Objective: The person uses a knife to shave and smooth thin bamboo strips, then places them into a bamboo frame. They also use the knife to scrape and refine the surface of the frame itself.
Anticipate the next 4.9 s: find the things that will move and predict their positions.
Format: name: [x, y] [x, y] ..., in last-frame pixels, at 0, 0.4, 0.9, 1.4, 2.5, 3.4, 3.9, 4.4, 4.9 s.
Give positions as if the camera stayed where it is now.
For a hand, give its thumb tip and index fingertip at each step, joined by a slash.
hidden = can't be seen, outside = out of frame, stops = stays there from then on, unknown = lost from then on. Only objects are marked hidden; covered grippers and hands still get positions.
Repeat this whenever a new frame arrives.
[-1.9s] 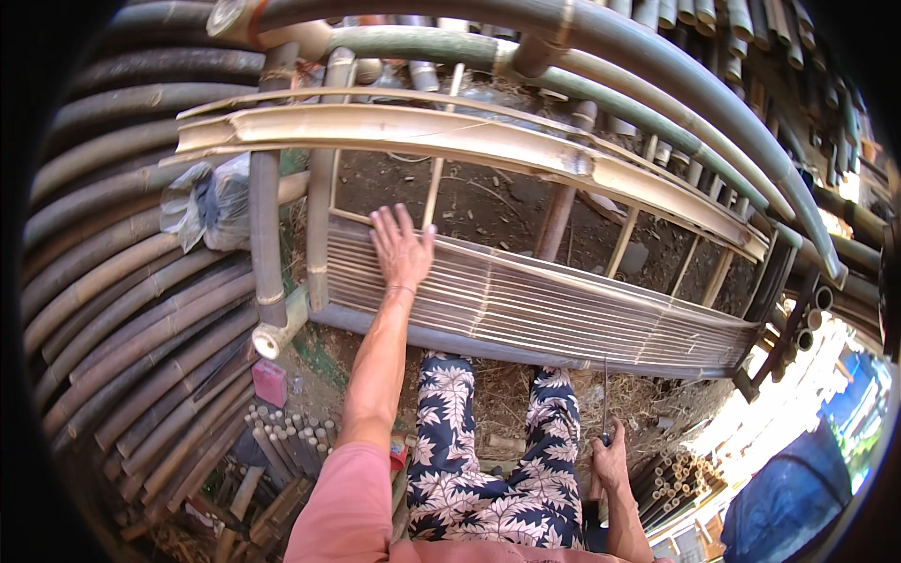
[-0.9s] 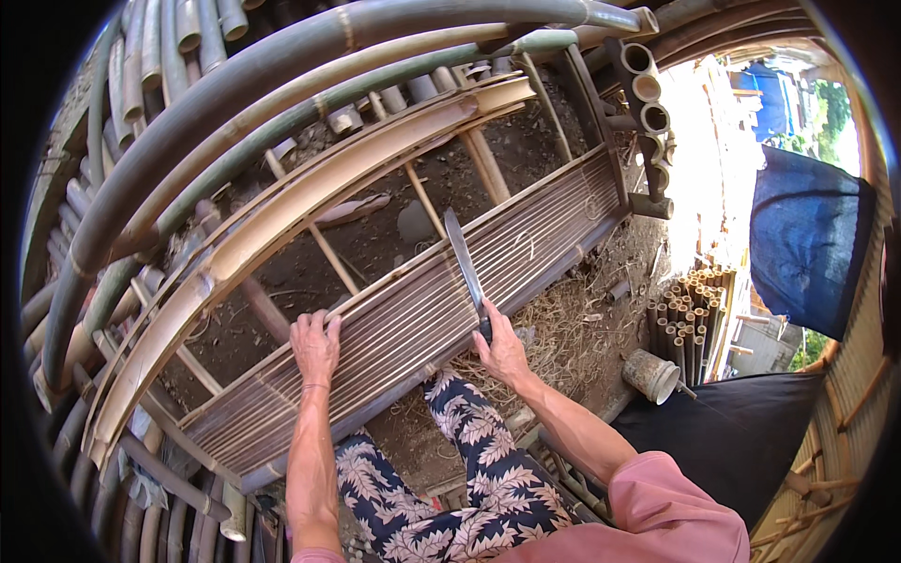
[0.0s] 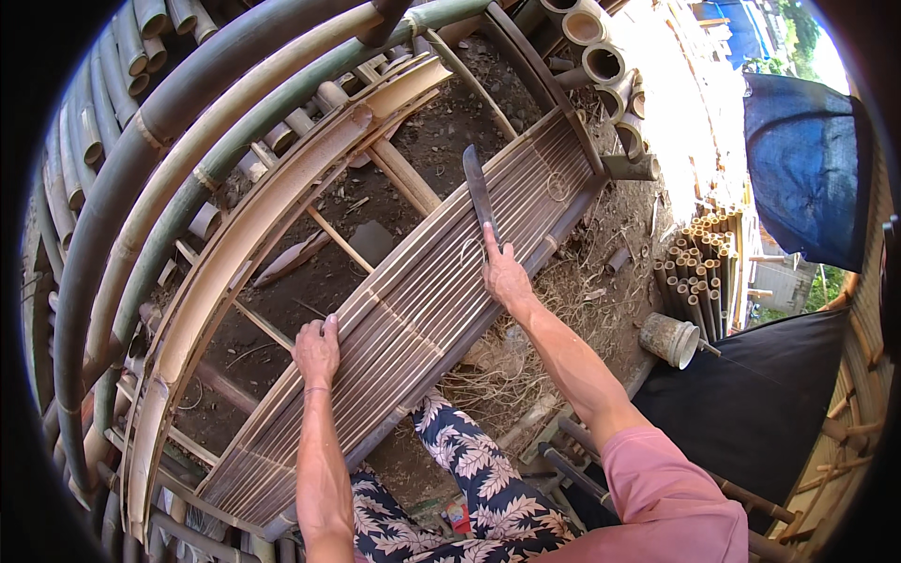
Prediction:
large knife with black-wrapped wooden handle: [483, 207] [527, 177] [524, 172] [569, 137] [503, 208] [494, 213] stops
long thin bamboo strip: [363, 286] [377, 275] [384, 250] [387, 249] [422, 224] hidden hidden hidden [418, 226]
left hand: [331, 316]/[324, 329] [331, 322]/[327, 326] [327, 319]/[318, 320] [330, 317]/[325, 328] [432, 273]/[403, 231] [479, 111]/[464, 102] [517, 75]/[503, 65] [534, 63]/[520, 52] [376, 247]/[342, 236]
right hand: [493, 264]/[491, 223] [522, 231]/[528, 195] [508, 228]/[520, 193] [563, 172]/[586, 155] [473, 246]/[491, 242] [565, 150]/[572, 135] [551, 149]/[558, 139] [549, 151]/[556, 142] [524, 224]/[536, 223]

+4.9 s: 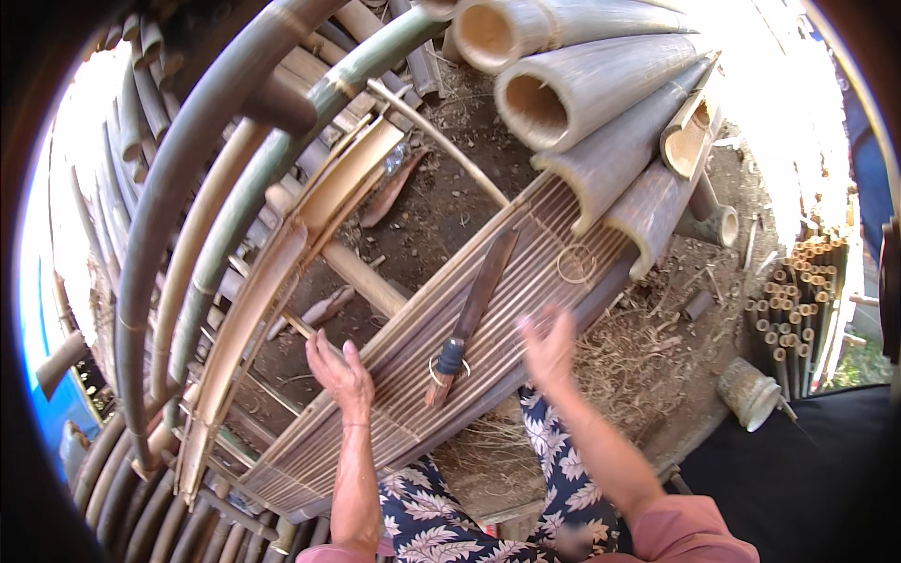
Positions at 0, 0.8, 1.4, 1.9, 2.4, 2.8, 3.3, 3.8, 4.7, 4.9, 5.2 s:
large knife with black-wrapped wooden handle: [473, 312] [548, 213] [573, 213] [572, 214] [435, 360] [340, 426] [378, 521] [400, 534] outside outside outside
long thin bamboo strip: [401, 315] [414, 316] [356, 358] [356, 358] [356, 358] [356, 358] [356, 358] [356, 358] [369, 361] [371, 363] [365, 372]
left hand: [350, 344]/[320, 332] [403, 326]/[399, 331] [446, 300]/[416, 284] [487, 406]/[490, 413] [302, 426]/[281, 430] [289, 444]/[269, 441] [291, 451]/[263, 441] [275, 456]/[265, 446] [244, 451]/[253, 447] [256, 460]/[263, 453] [254, 469]/[257, 465]
right hand: [520, 319]/[548, 309] [577, 281]/[599, 238] [590, 265]/[601, 228] [592, 261]/[601, 223] [490, 412]/[490, 379] [392, 481]/[395, 443] outside/[435, 552] [440, 559]/[448, 552] outside outside outside

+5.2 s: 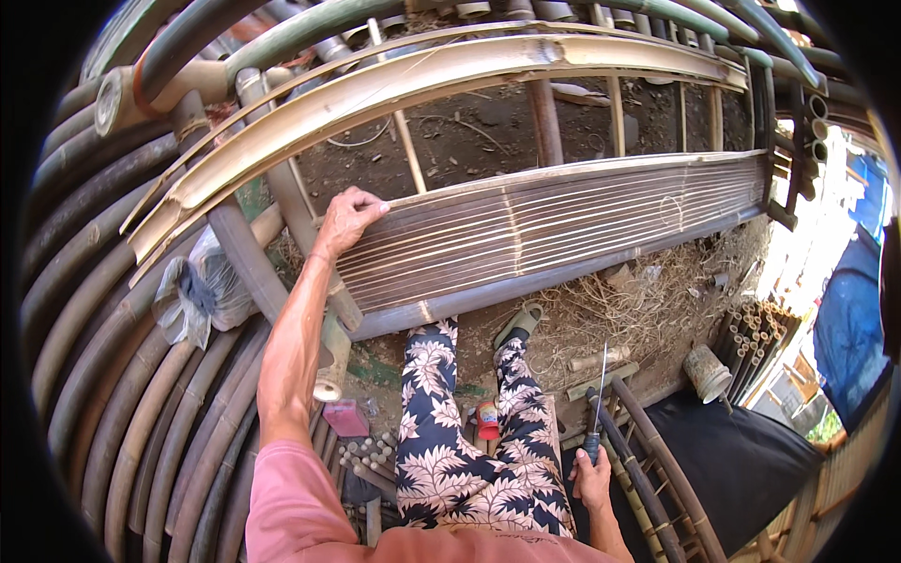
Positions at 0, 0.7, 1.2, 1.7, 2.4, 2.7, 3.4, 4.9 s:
large knife with black-wrapped wooden handle: [598, 405] [589, 429] [625, 441] [545, 498] [559, 481] [526, 507] [554, 494] [681, 557]
long thin bamboo strip: [549, 170] [589, 187] [625, 205] [678, 280] [617, 158] [626, 124] [644, 241] [713, 303]
left hand: [382, 205]/[376, 204] [431, 419]/[390, 417] [465, 556]/[453, 516] unknown
right hand: [579, 450]/[581, 453] [565, 469]/[567, 464] [597, 456]/[592, 453] [524, 509]/[517, 504] [515, 507]/[522, 486] [494, 521]/[496, 510] [511, 514]/[519, 496] outside/[666, 546]

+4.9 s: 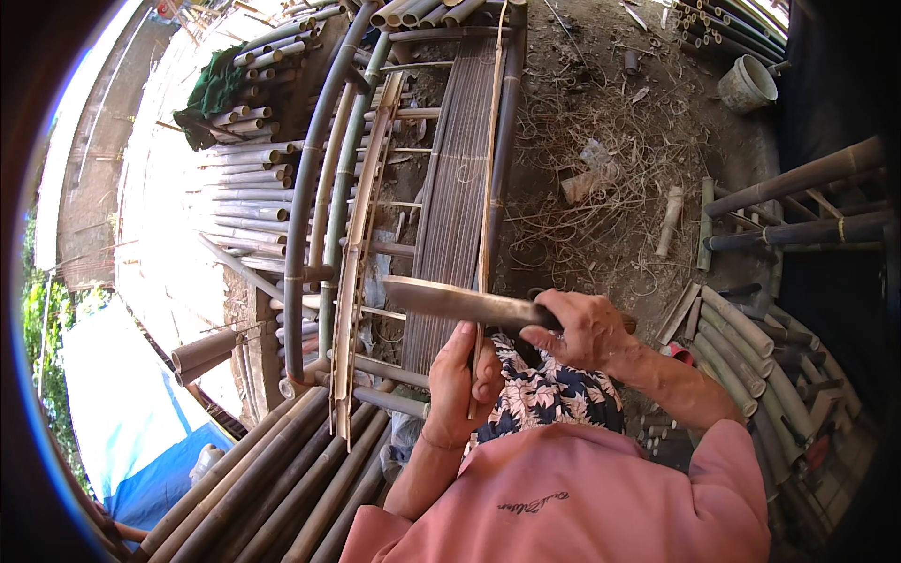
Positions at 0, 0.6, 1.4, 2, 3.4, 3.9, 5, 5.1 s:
large knife with black-wrapped wooden handle: [486, 308] [436, 310] [535, 226] [575, 164] [567, 227] [691, 108] [686, 43] [672, 35]
long thin bamboo strip: [490, 169] [459, 173] [469, 185] [438, 189] [718, 161] [766, 55] [780, 46] [780, 49]
left hand: [463, 327]/[488, 309] [439, 332]/[465, 319] [456, 306]/[484, 280] [422, 282]/[506, 225] [510, 415]/[540, 318] outside/[684, 26] unknown
right hand: [523, 335]/[543, 306] [480, 341]/[504, 320] [560, 261]/[515, 277] [580, 162]/[525, 159] [562, 174]/[544, 199] [725, 200]/[720, 188] [710, 110]/[707, 111] [709, 114]/[708, 123]

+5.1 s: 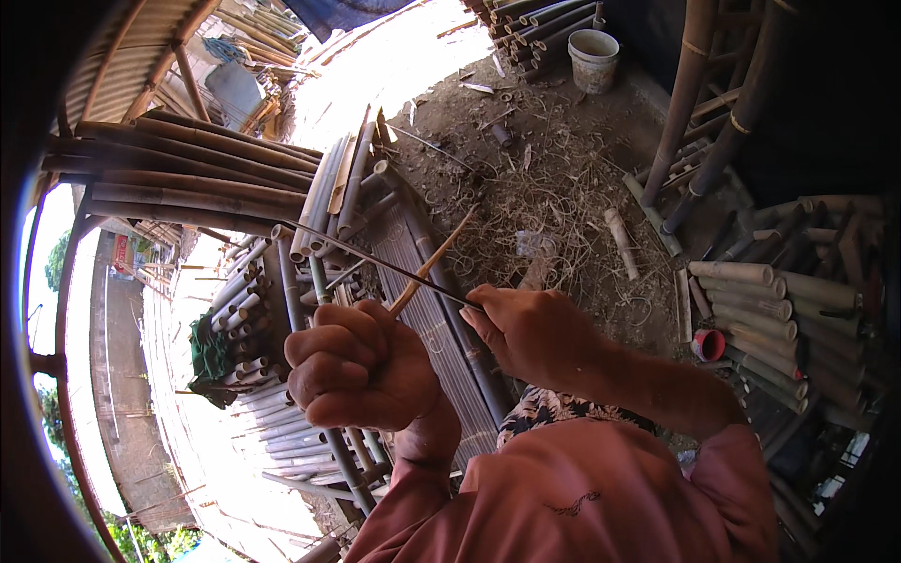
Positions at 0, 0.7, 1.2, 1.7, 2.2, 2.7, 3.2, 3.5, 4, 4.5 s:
large knife with black-wrapped wooden handle: [408, 274] [402, 258] [420, 261] [419, 257] [522, 228] [628, 285] [678, 262] [639, 282] [593, 270] [547, 275]
long thin bamboo strip: [436, 256] [434, 235] [441, 223] [435, 222] [453, 237] [521, 245] [400, 171] [434, 187] [477, 238] [512, 259]
left hand: [290, 432]/[355, 375] [289, 410]/[357, 363] [286, 393]/[356, 350] [290, 396]/[355, 354] [462, 403]/[473, 377] [442, 173]/[453, 179] [318, 103]/[341, 116] [376, 157]/[405, 179] [454, 235]/[467, 237] [486, 264]/[496, 260]
right hand: [473, 311]/[485, 307] [470, 309]/[479, 299] [472, 297]/[487, 292] [475, 300]/[490, 295] [513, 271]/[515, 301] [608, 366]/[584, 319] [672, 280]/[664, 276] [646, 305]/[639, 310] [596, 283]/[591, 283] [558, 288]/[560, 291]

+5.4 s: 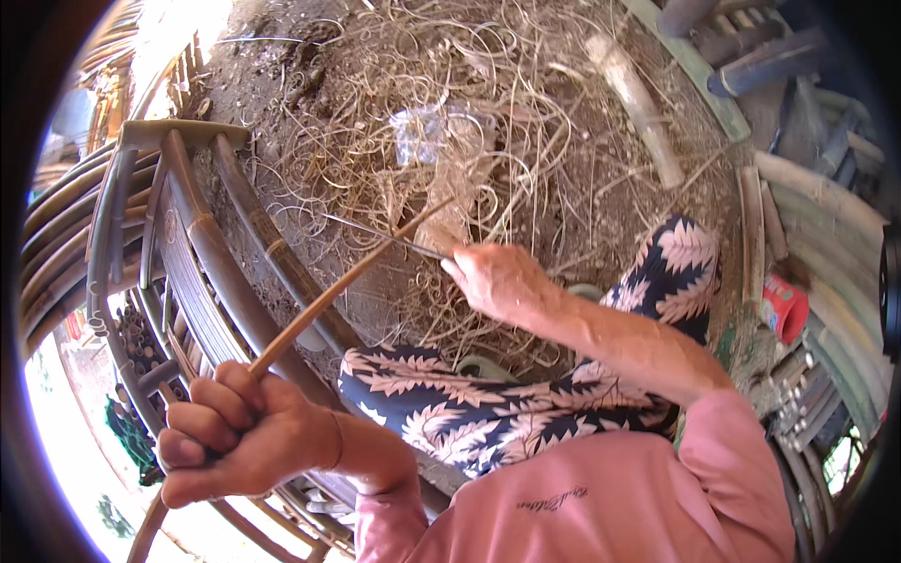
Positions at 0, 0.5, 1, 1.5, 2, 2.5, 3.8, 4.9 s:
large knife with black-wrapped wooden handle: [408, 243] [420, 227] [393, 252] [350, 334] [375, 282] [394, 247] [433, 232] [391, 263]
long thin bamboo strip: [307, 317] [309, 310] [307, 316] [308, 339] [315, 331] [318, 326] [347, 330] [333, 326]
left hand: [164, 498]/[195, 441] [165, 502]/[197, 448] [165, 499]/[196, 448] [178, 512]/[206, 449] [182, 519]/[217, 460] [181, 515]/[220, 458] [238, 537]/[276, 467] [212, 515]/[255, 447]
right hand: [444, 267]/[460, 266] [440, 260]/[459, 261] [441, 259]/[456, 257] [413, 340]/[425, 332] [433, 291]/[447, 286] [438, 264]/[448, 258] [461, 256]/[469, 248] [438, 269]/[448, 260]

